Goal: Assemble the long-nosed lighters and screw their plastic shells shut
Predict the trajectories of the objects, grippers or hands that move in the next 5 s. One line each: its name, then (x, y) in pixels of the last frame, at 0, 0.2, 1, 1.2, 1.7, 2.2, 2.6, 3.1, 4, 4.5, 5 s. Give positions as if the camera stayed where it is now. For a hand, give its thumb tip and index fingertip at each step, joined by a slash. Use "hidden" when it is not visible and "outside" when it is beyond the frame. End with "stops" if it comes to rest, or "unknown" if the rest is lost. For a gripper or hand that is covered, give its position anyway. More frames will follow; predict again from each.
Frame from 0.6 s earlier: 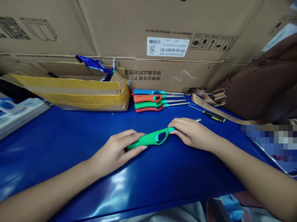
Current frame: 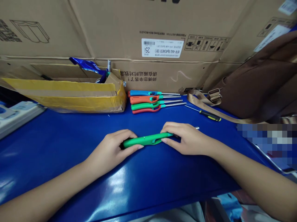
green long-nosed lighter: (152, 139) (153, 141) (158, 136) (158, 135) (170, 138) stops
black and yellow screwdriver: (204, 113) (204, 113) (204, 113) (204, 113) (198, 110) (188, 110) (121, 121) (118, 122) (177, 110) (170, 119) (166, 121)
tiny silver screw: (109, 115) (109, 115) (109, 115) (109, 115) (109, 115) (109, 115) (109, 115) (106, 116) (152, 132) (148, 132) (142, 135)
left hand: (142, 147)/(138, 144) (142, 146)/(141, 143) (141, 145)/(144, 134) (140, 144)/(143, 132) (138, 142)/(143, 132) (139, 145)/(143, 134) (141, 151)/(144, 141) (139, 150)/(143, 143) (140, 134)/(143, 131) (140, 135)/(143, 133) (144, 138)/(146, 133)
right hand: (164, 139)/(162, 139) (163, 139)/(166, 140) (167, 135)/(172, 137) (167, 135)/(171, 133) (199, 116)/(198, 110) (193, 117)/(189, 113) (135, 126)/(136, 125) (131, 126)/(130, 123) (184, 103)/(186, 108) (172, 110)/(172, 115) (175, 111)/(171, 117)

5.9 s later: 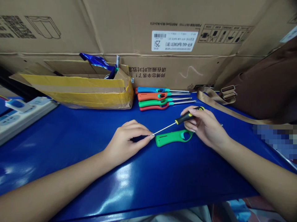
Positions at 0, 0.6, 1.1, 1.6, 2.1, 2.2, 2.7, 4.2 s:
green long-nosed lighter: (179, 136) (179, 136) (179, 136) (179, 136) (179, 136) (179, 136) (179, 136) (189, 133)
black and yellow screwdriver: (179, 121) (178, 122) (178, 122) (178, 122) (178, 122) (178, 122) (179, 122) (200, 101)
tiny silver screw: (153, 135) (152, 136) (153, 137) (153, 138) (153, 137) (153, 137) (153, 136) (184, 133)
left hand: (153, 138)/(155, 137) (153, 139)/(155, 139) (153, 140)/(155, 140) (153, 140)/(155, 140) (153, 139)/(155, 140) (153, 139)/(155, 140) (153, 140)/(155, 140) (173, 143)/(176, 134)
right hand: (188, 110)/(184, 115) (187, 111)/(182, 116) (186, 111)/(182, 116) (186, 111)/(182, 116) (186, 111)/(182, 117) (186, 111)/(182, 117) (187, 112)/(184, 116) (208, 79)/(199, 80)

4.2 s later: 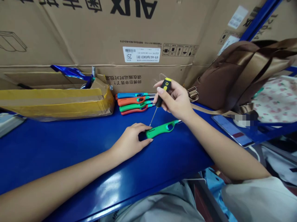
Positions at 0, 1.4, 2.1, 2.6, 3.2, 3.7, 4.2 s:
black and yellow screwdriver: (159, 102) (157, 115) (155, 117) (154, 118) stops
right hand: (157, 87)/(158, 87) (156, 108)/(159, 94) (153, 113)/(155, 96) (153, 116)/(152, 98) (155, 118)/(150, 99) (156, 113)/(147, 99) (153, 116)/(147, 101)

